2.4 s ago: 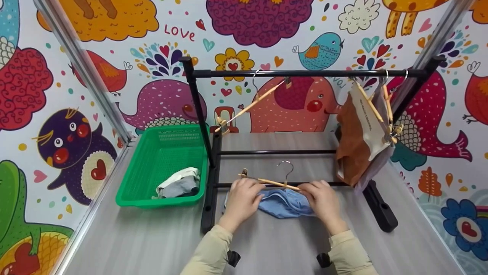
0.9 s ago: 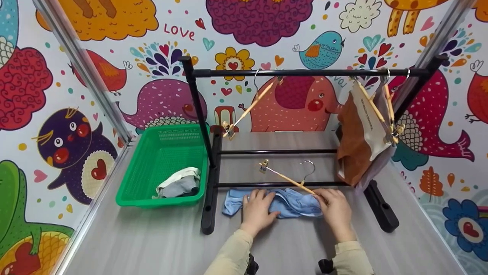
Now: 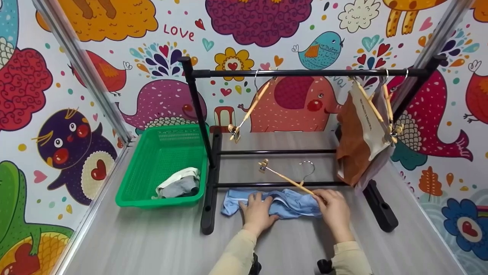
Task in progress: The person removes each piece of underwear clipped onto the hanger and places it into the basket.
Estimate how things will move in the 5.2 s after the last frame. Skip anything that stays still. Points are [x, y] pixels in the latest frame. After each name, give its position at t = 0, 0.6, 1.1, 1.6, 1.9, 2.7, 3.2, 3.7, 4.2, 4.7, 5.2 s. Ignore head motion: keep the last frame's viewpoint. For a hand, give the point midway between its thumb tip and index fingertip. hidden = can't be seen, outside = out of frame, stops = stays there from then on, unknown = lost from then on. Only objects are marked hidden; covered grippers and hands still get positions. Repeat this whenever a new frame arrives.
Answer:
light blue underwear: [278, 203] [277, 205] [275, 205] [271, 202] [267, 199] [248, 178] [235, 169] [217, 163] [204, 159] [185, 155] [165, 158]
wooden clip hanger: [297, 184] [297, 184] [298, 184] [300, 183] [301, 182] [302, 182] [305, 180] [307, 178] [308, 177] stops
left hand: [275, 210] [269, 210] [263, 209] [258, 201] [255, 195] [237, 174] [223, 164] [204, 159] [191, 155] [169, 152] [151, 156]
right hand: [313, 198] [313, 198] [314, 198] [316, 196] [316, 196] [317, 195] [320, 193] [322, 191] [323, 190] stops

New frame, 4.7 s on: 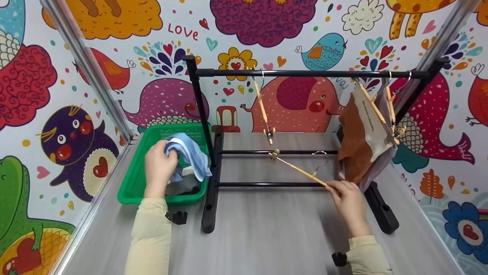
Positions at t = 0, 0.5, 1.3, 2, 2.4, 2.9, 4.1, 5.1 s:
light blue underwear: [188, 153] [169, 155] [167, 166] [170, 174] [172, 177] [166, 180] stops
wooden clip hanger: [311, 176] [312, 177] [312, 176] [315, 168] [316, 163] [316, 160] [316, 140] [313, 124]
left hand: [172, 150] [153, 154] [146, 165] [156, 183] [158, 183] [162, 182] [190, 178] [213, 183]
right hand: [326, 190] [327, 190] [328, 189] [331, 180] [332, 176] [332, 172] [333, 152] [331, 136]

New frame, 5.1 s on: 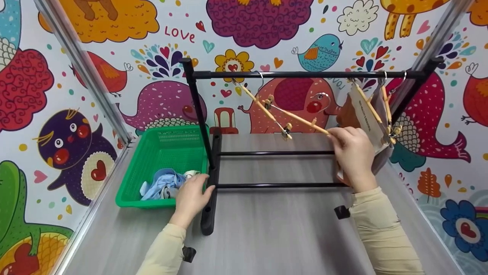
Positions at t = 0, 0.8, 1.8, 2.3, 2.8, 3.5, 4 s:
wooden clip hanger: [310, 125] [308, 110] [302, 100] [294, 102] [291, 102] [293, 102] [295, 102]
left hand: [211, 185] [227, 193] [238, 197] [246, 197] [251, 199] [259, 197] [264, 195]
right hand: [328, 136] [326, 122] [319, 110] [310, 112] [307, 113] [311, 116] [313, 118]

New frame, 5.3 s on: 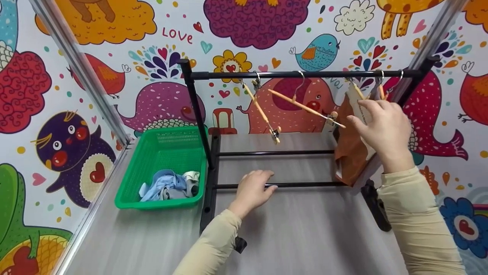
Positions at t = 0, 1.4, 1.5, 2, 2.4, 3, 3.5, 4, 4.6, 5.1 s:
brown underwear with cream waistband: [353, 147] [354, 137] [354, 137] [352, 138] [353, 138] [348, 140] [347, 154] [339, 166] [330, 178] [327, 182]
wooden clip hanger: [361, 95] [364, 101] [365, 102] [365, 103] [365, 101] [362, 102] [356, 121] [342, 140] [326, 159] [319, 167]
left hand: [274, 184] [286, 182] [286, 182] [291, 181] [293, 178] [296, 169] [295, 160] [289, 153] [283, 152] [280, 161]
right hand: [355, 113] [375, 128] [376, 128] [381, 125] [384, 121] [383, 124] [378, 142] [366, 158] [352, 174] [346, 179]

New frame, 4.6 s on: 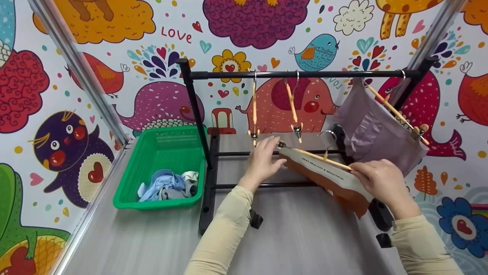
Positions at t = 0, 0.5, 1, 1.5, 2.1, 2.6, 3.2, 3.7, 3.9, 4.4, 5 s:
brown underwear with cream waistband: [329, 178] [326, 182] [324, 184] [318, 184] [307, 182] [294, 183] [280, 180] [272, 184] [270, 186] [267, 190] [264, 191]
wooden clip hanger: [325, 160] [318, 167] [316, 169] [312, 169] [303, 168] [291, 168] [278, 166] [271, 170] [269, 172] [265, 177] [263, 180]
left hand: [282, 152] [279, 161] [276, 166] [272, 167] [261, 167] [249, 171] [235, 170] [229, 174] [228, 176] [226, 183] [225, 185]
right hand: [351, 174] [345, 179] [344, 179] [340, 177] [330, 173] [317, 172] [303, 169] [296, 171] [294, 173] [289, 179] [286, 182]

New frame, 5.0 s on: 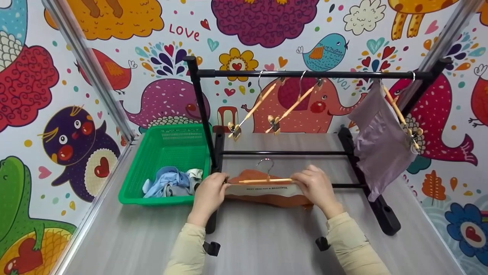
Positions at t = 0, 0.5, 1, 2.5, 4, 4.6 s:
left hand: [230, 184] [229, 182] [228, 182] [226, 180] [234, 176] [244, 180]

